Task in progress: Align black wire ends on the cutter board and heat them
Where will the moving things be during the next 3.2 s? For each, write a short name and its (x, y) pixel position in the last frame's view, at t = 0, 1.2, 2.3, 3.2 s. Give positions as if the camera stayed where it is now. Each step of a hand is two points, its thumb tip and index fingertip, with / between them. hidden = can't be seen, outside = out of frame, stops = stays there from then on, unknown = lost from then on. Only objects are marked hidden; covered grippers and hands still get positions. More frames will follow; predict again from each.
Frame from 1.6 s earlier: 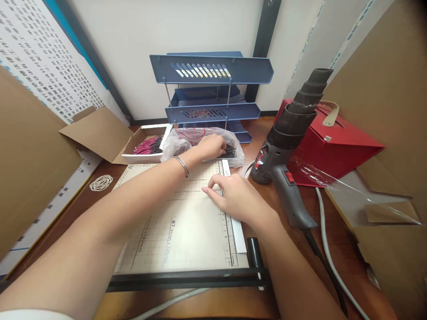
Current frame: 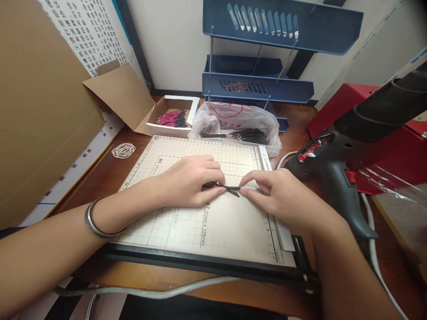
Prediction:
left hand: (225, 189)/(220, 191) (223, 183)/(223, 186) (226, 200)/(226, 189) (227, 191)/(218, 192)
right hand: (245, 191)/(242, 193) (250, 180)/(246, 184) (245, 190)/(236, 194) (246, 195)/(241, 200)

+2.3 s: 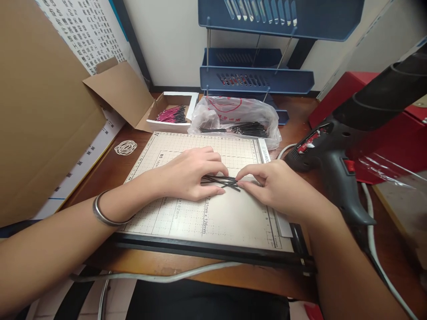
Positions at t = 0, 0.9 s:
left hand: (225, 191)/(226, 181) (226, 183)/(218, 184)

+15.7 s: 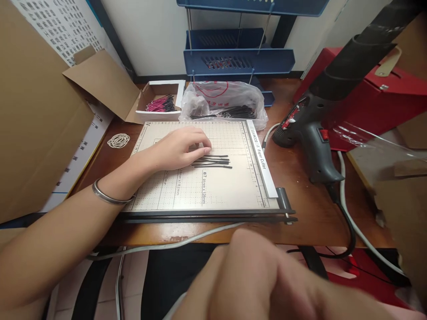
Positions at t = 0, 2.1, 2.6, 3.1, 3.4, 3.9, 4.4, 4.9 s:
left hand: (211, 150)/(210, 153) (211, 160)/(209, 160) (209, 160)/(209, 164) (214, 161)/(214, 155) (213, 147)/(215, 151) (214, 147)/(214, 151) (215, 151)/(209, 156) (213, 151)/(210, 154)

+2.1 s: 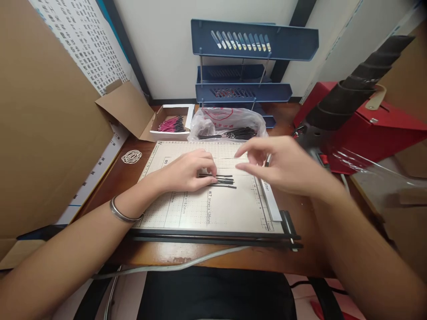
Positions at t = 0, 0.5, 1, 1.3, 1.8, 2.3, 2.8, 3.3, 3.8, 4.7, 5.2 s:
single short black wire: hidden hidden (225, 175) (226, 168) (226, 169) (227, 172) (228, 169) (228, 167) (229, 170) (218, 169) (219, 172)
left hand: (216, 180)/(214, 180) (214, 180)/(214, 184) (219, 182)/(219, 175) (218, 169)/(221, 172) (220, 169)/(220, 172) (220, 172)/(214, 177) (219, 172)/(216, 175) (217, 170)/(219, 172) (218, 173)/(219, 177) (209, 170)/(209, 171) (212, 173)/(210, 176)
right hand: (237, 168)/(235, 167) (233, 184)/(230, 188) (245, 176)/(245, 180) (242, 171)/(240, 173) (239, 172)/(235, 174) (242, 173)/(240, 178) (244, 170)/(242, 176) (246, 169)/(245, 174) (243, 171)/(241, 177) (230, 170)/(226, 172) (231, 175)/(229, 177)

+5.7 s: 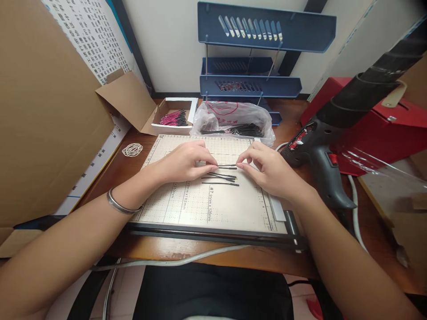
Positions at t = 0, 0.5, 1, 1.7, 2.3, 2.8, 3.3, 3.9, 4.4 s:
single short black wire: (225, 165) (225, 163) (226, 162) (227, 161) (219, 167) (221, 166) (222, 167) (233, 157) (231, 166)
left hand: (217, 168)/(217, 171) (218, 165)/(218, 169) (219, 163)/(218, 166) (217, 163)/(211, 167) (207, 159)/(207, 163) (207, 165)/(207, 167) (210, 165)/(209, 168) (218, 157)/(216, 162) (228, 169)/(228, 172)
right hand: (240, 165)/(239, 166) (237, 167)/(232, 167) (238, 167)/(233, 167) (240, 162)/(240, 166) (235, 169)/(233, 172) (235, 167)/(235, 170) (237, 167)/(235, 168) (241, 163)/(239, 155) (238, 167)/(236, 170)

